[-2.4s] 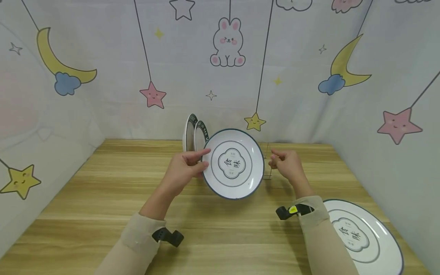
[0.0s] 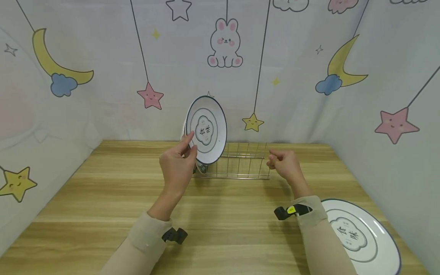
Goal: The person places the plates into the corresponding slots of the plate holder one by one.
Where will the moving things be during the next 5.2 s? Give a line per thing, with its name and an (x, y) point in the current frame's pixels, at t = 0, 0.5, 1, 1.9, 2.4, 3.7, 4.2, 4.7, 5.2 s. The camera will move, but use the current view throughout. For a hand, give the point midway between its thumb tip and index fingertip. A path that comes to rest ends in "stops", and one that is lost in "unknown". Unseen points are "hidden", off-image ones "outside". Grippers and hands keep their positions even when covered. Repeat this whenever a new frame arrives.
white plate with blue rim: (206, 130) (202, 128) (205, 133) (209, 136) (211, 145) stops
left hand: (191, 139) (190, 137) (194, 140) (201, 141) (205, 143) (206, 147) (205, 146) (204, 146) (198, 146)

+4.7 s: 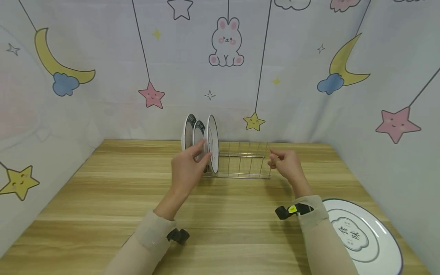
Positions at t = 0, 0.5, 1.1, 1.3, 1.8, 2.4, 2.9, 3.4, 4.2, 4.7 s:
left hand: (205, 146) (199, 146) (182, 145) (176, 144) (171, 145) (172, 148) (174, 150) (178, 151) (181, 154) (182, 155)

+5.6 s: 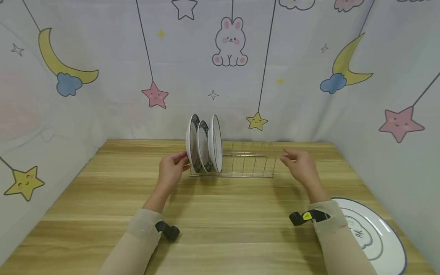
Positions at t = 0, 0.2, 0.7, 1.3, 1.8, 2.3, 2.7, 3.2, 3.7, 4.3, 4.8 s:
white plate with blue rim: (364, 236) (364, 236) (364, 236) (364, 236) (364, 236) (364, 236) (362, 236) (358, 233) (352, 228) (347, 223) (346, 222)
right hand: (277, 152) (283, 152) (296, 159) (313, 175) (320, 190) (324, 199) (324, 202) (316, 204) (308, 210) (305, 217) (304, 221)

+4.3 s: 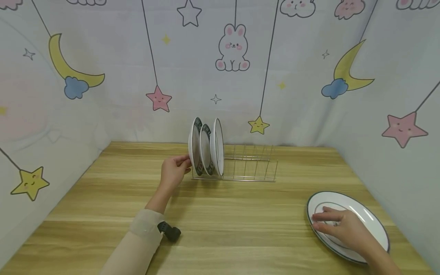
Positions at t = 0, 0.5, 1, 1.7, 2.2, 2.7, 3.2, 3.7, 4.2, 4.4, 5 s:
white plate with blue rim: (348, 227) (347, 226) (346, 225) (337, 212) (334, 208) (333, 207) (333, 205) (332, 201) (319, 192) (317, 189) (310, 185)
right hand: (306, 220) (304, 224) (304, 224) (305, 223) (309, 221) (306, 219) (308, 214) (312, 206) (314, 199) (312, 197) (310, 187)

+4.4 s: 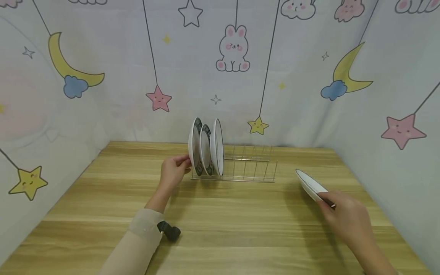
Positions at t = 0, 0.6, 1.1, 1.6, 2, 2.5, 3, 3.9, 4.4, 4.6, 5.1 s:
white plate with blue rim: (316, 190) (310, 186) (305, 183) (300, 181) (297, 175) (282, 164) (266, 158) (248, 151) (242, 153) (240, 154) (237, 153)
right hand: (311, 198) (310, 188) (309, 178) (307, 172) (307, 166) (293, 153) (276, 144) (255, 135) (248, 137) (245, 137) (240, 138)

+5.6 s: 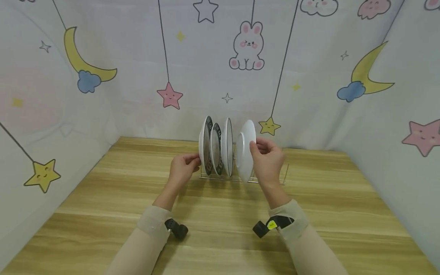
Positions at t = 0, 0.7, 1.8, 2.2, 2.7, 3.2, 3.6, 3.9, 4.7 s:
white plate with blue rim: (246, 150) (242, 148) (237, 148) stops
right hand: (248, 141) (240, 149) (233, 151) (243, 147) (273, 148) (301, 151) (303, 156) (294, 159) (283, 163)

